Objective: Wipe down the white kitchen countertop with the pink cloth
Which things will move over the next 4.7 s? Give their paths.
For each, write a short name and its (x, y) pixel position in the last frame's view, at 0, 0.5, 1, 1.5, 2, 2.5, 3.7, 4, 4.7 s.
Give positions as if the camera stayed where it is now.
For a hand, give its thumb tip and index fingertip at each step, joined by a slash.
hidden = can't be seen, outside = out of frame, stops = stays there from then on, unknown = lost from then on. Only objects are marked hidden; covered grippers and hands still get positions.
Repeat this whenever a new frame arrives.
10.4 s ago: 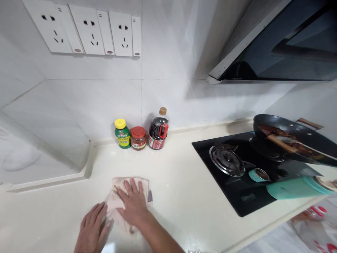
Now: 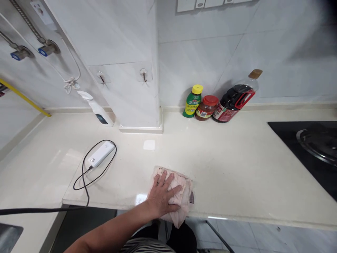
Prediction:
pink cloth: (174, 194) (174, 194) (173, 196) (196, 182) (167, 175) (233, 150) (336, 213) outside (244, 206)
left hand: (179, 210)/(182, 187) (179, 210)/(182, 187) (170, 202)/(171, 181) (149, 190)/(152, 180) (152, 193)/(151, 178) (181, 184)/(184, 172) (215, 166)/(216, 159) (214, 166)/(213, 159) (214, 167)/(213, 159)

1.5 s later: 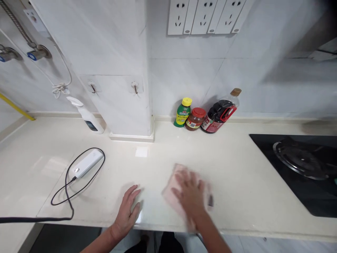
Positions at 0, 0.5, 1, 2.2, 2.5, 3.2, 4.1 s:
pink cloth: (185, 194) (156, 186) (220, 161) (311, 223) (329, 229) (230, 220) hidden
left hand: (136, 204)/(140, 192) (140, 207)/(139, 191) (170, 197)/(173, 184) (203, 177)/(205, 170) (202, 177)/(202, 170) stops
right hand: (175, 190)/(177, 177) (140, 201)/(139, 181) (206, 160)/(209, 151) (322, 232)/(308, 212) (328, 229)/(327, 218) (229, 213)/(242, 213) unknown

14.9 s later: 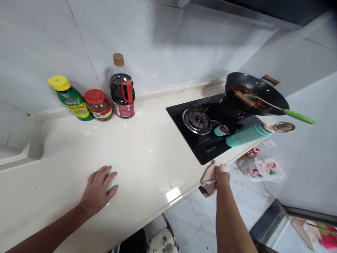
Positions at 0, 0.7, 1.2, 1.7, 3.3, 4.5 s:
pink cloth: (211, 178) (163, 208) (211, 174) (197, 182) (170, 211) (198, 190)
right hand: (214, 166)/(218, 169) (171, 200)/(177, 201) (216, 166)/(225, 167) (195, 179)/(201, 174) (178, 200)/(182, 200) (202, 177)/(204, 182)

